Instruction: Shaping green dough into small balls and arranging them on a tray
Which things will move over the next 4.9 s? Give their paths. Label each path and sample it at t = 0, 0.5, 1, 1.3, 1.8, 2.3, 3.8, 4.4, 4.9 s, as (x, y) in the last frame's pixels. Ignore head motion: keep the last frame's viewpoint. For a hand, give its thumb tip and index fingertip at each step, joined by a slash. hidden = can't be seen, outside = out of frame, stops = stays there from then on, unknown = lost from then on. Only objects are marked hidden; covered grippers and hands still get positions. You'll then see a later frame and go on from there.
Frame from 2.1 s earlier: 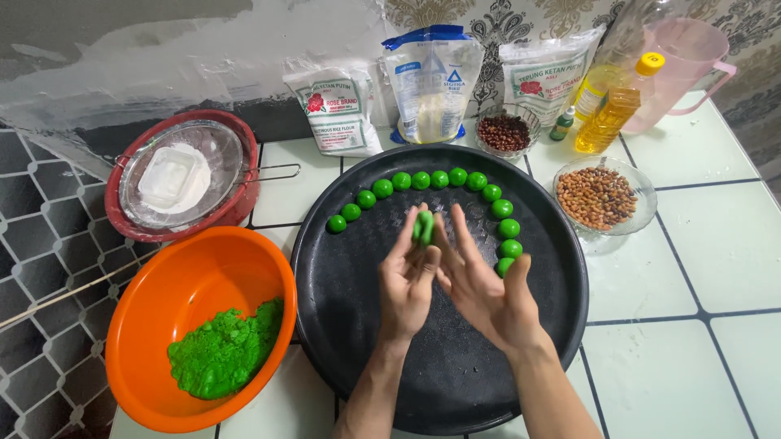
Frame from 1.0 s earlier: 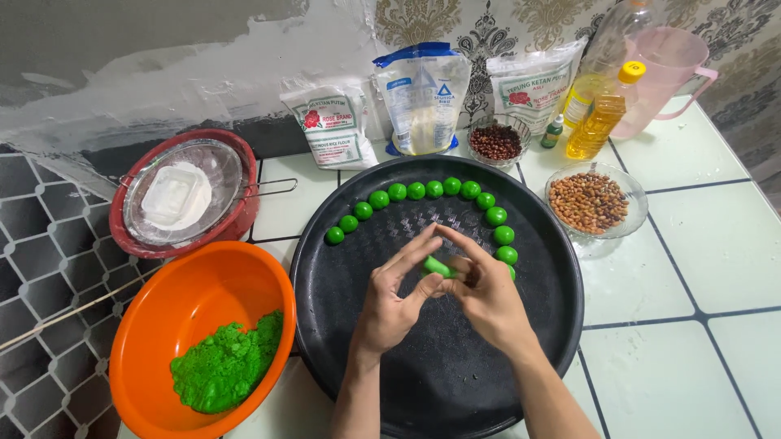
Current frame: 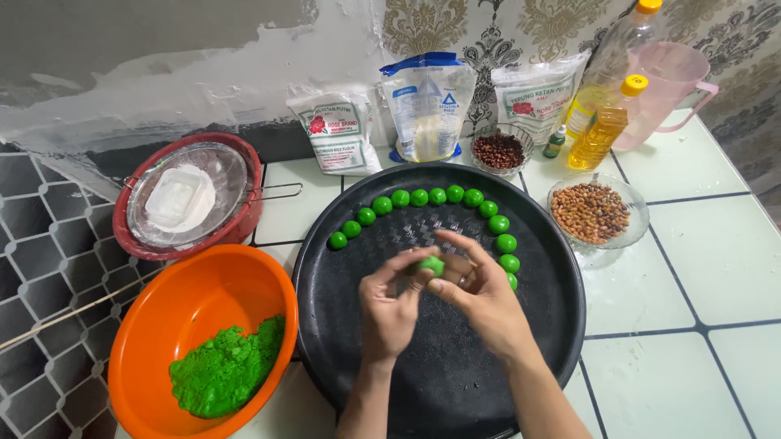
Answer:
small piece of green dough: (430, 266) (426, 242) (428, 261) (438, 272) (401, 246) (434, 270) (428, 257) (409, 255) (436, 273)
left hand: (432, 270)/(432, 250) (421, 260)/(418, 227) (398, 269)/(433, 236) (442, 276)/(446, 251) (400, 261)/(393, 231) (433, 271)/(442, 247) (409, 258)/(411, 246) (406, 260)/(419, 245) (427, 277)/(445, 258)
right hand: (428, 286)/(437, 230) (461, 261)/(463, 212) (425, 282)/(438, 229) (439, 284)/(450, 238) (474, 297)/(437, 229) (432, 287)/(445, 244) (437, 266)/(446, 236) (439, 274)/(432, 245) (434, 286)/(448, 246)

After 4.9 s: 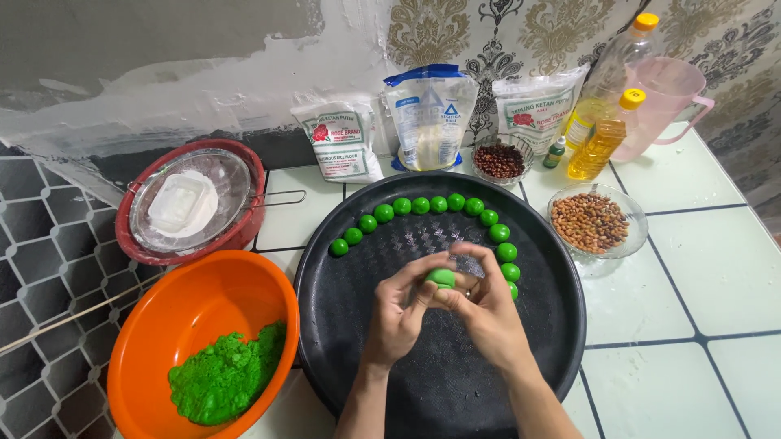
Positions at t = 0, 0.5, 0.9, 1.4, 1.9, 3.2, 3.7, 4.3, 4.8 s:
small piece of green dough: (441, 279) (454, 261) (431, 259) (421, 265) (429, 270) (434, 250) (438, 270) (423, 252) (437, 270)
left hand: (432, 283)/(449, 265) (440, 277)/(443, 255) (426, 269)/(423, 242) (427, 270)/(425, 249) (425, 272)/(421, 252) (421, 268)/(429, 239) (441, 279)/(448, 247) (436, 272)/(418, 240) (436, 279)/(441, 252)
right hand: (438, 293)/(451, 253) (467, 263)/(475, 243) (444, 288)/(458, 231) (445, 288)/(447, 244) (435, 283)/(453, 237) (439, 275)/(452, 223) (433, 281)/(446, 233) (452, 289)/(442, 227) (435, 282)/(448, 235)

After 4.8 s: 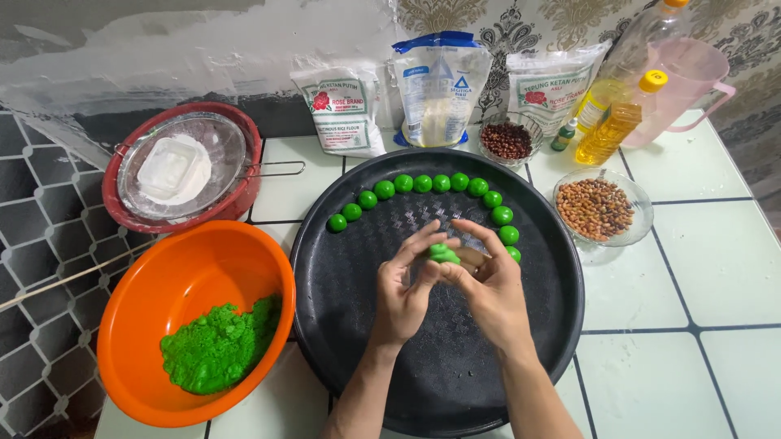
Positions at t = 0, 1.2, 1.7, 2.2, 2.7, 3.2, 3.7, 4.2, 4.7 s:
small piece of green dough: (443, 254) (442, 259) (409, 240) (445, 259) (408, 234) (435, 260) (417, 234) (424, 256) (440, 253)
left hand: (443, 264)/(449, 235) (430, 253)/(436, 242) (404, 242)/(411, 222) (444, 267)/(445, 242) (406, 245)/(402, 218) (454, 267)/(441, 236) (432, 250)/(417, 214) (416, 256)/(432, 220) (426, 248)/(435, 237)
right hand: (439, 265)/(455, 217) (445, 264)/(458, 221) (450, 259)/(461, 220) (443, 273)/(455, 226) (436, 274)/(435, 222) (427, 276)/(448, 219) (443, 255)/(463, 197) (430, 269)/(445, 221) (451, 257)/(467, 230)

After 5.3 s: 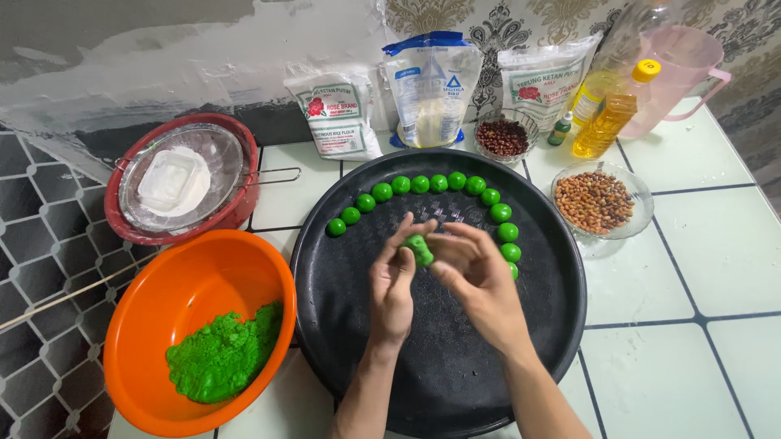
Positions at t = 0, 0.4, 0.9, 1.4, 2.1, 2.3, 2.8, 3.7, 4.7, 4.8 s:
small piece of green dough: (419, 249) (424, 243) (409, 248) (424, 232) (427, 253) (420, 234) (430, 255) (439, 259) (434, 244) (428, 239)
left hand: (407, 246)/(424, 222) (388, 240)/(399, 227) (391, 241)/(411, 226) (419, 256)/(421, 216) (404, 246)/(415, 230) (414, 256)/(422, 220) (436, 258)/(438, 233) (419, 253)/(431, 245) (399, 249)/(428, 226) (405, 260)/(423, 222)
right hand: (432, 267)/(444, 220) (451, 246)/(466, 210) (448, 260)/(458, 215) (425, 272)/(429, 215) (444, 262)/(463, 211) (431, 281)/(438, 215) (430, 273)/(447, 220) (433, 271)/(447, 221) (454, 247)/(468, 212) (434, 267)/(439, 220)

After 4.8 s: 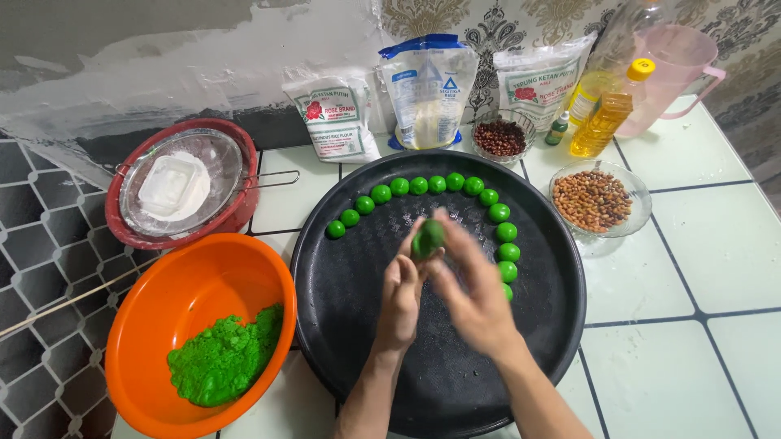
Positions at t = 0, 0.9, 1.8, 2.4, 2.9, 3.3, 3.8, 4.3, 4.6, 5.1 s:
small piece of green dough: (427, 239) (424, 235) (423, 233) (433, 257) (406, 246) (430, 258) (405, 245) (429, 235) (393, 242) (421, 255)
left hand: (405, 260)/(423, 222) (405, 253)/(437, 235) (408, 253)/(415, 219) (407, 243)/(428, 241) (391, 243)/(423, 226) (407, 248)/(420, 236) (404, 246)/(420, 223) (397, 244)/(420, 223) (379, 242)/(395, 224) (397, 253)/(425, 214)
right hand: (433, 267)/(438, 220) (428, 268)/(436, 208) (437, 265)/(446, 209) (434, 266)/(447, 217) (414, 272)/(431, 216) (435, 267)/(444, 217) (431, 260)/(439, 212) (446, 249)/(463, 200) (444, 258)/(427, 218) (414, 275)/(428, 220)

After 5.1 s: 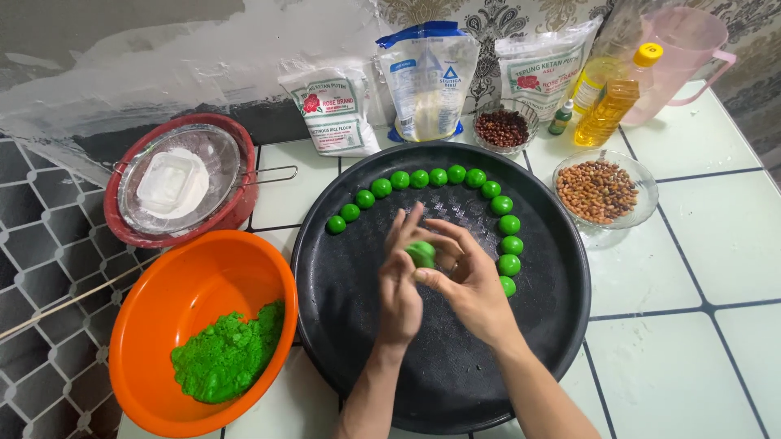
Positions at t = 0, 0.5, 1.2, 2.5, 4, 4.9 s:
small piece of green dough: (420, 254) (430, 227) (437, 259) (394, 231) (410, 240) (421, 226)
left hand: (394, 252)/(424, 211) (404, 255)/(422, 211) (429, 256)/(439, 240) (383, 242)/(392, 222) (400, 242)/(406, 221) (427, 255)/(416, 217)
right hand: (413, 273)/(427, 217) (434, 261)/(453, 194) (428, 272)/(442, 219) (424, 273)/(420, 216) (441, 252)/(434, 212) (442, 264)/(429, 210)

